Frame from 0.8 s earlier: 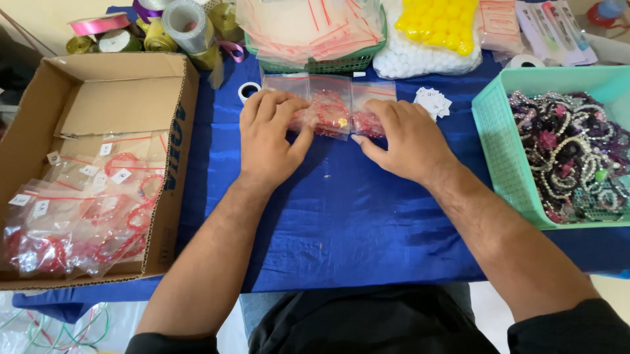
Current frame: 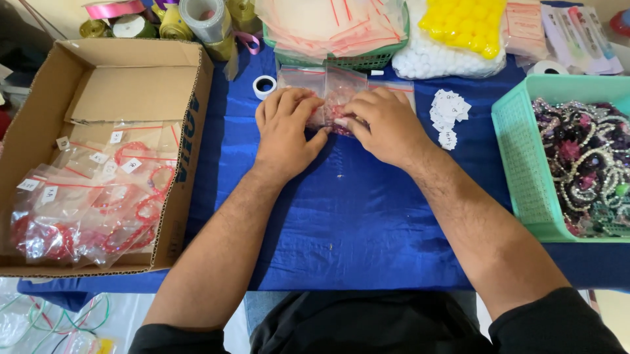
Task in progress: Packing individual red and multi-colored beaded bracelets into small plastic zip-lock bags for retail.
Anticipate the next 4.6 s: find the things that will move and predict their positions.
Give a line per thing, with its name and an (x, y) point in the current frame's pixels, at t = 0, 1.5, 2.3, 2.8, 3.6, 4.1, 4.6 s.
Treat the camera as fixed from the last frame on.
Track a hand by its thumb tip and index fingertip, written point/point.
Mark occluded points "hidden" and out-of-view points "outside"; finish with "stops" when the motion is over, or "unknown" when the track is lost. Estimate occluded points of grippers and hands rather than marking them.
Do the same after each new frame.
left hand: (325, 135)/(319, 102) (319, 131)/(316, 104) (322, 129)/(316, 104) (320, 134)/(317, 105) (313, 132)/(317, 105) (293, 123)/(297, 76) (280, 103)/(278, 79)
right hand: (348, 125)/(345, 112) (355, 116)/(346, 108) (345, 121)/(348, 115) (343, 133)/(344, 114) (340, 132)/(346, 117) (339, 134)/(343, 99) (300, 126)/(299, 107)

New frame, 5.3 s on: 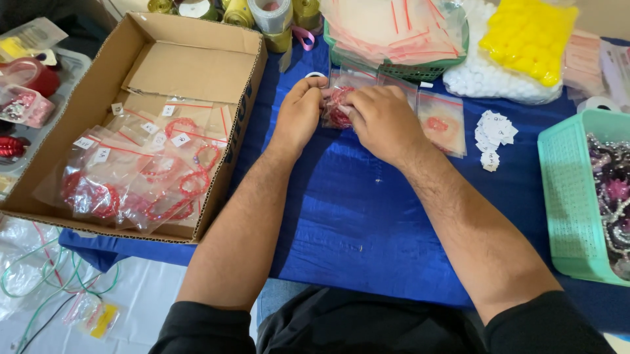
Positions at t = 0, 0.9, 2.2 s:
left hand: (316, 92)/(328, 81) (317, 92)/(328, 81) (354, 110)/(353, 86)
right hand: (345, 115)/(349, 105) (342, 127)/(352, 105) (398, 121)/(406, 107)

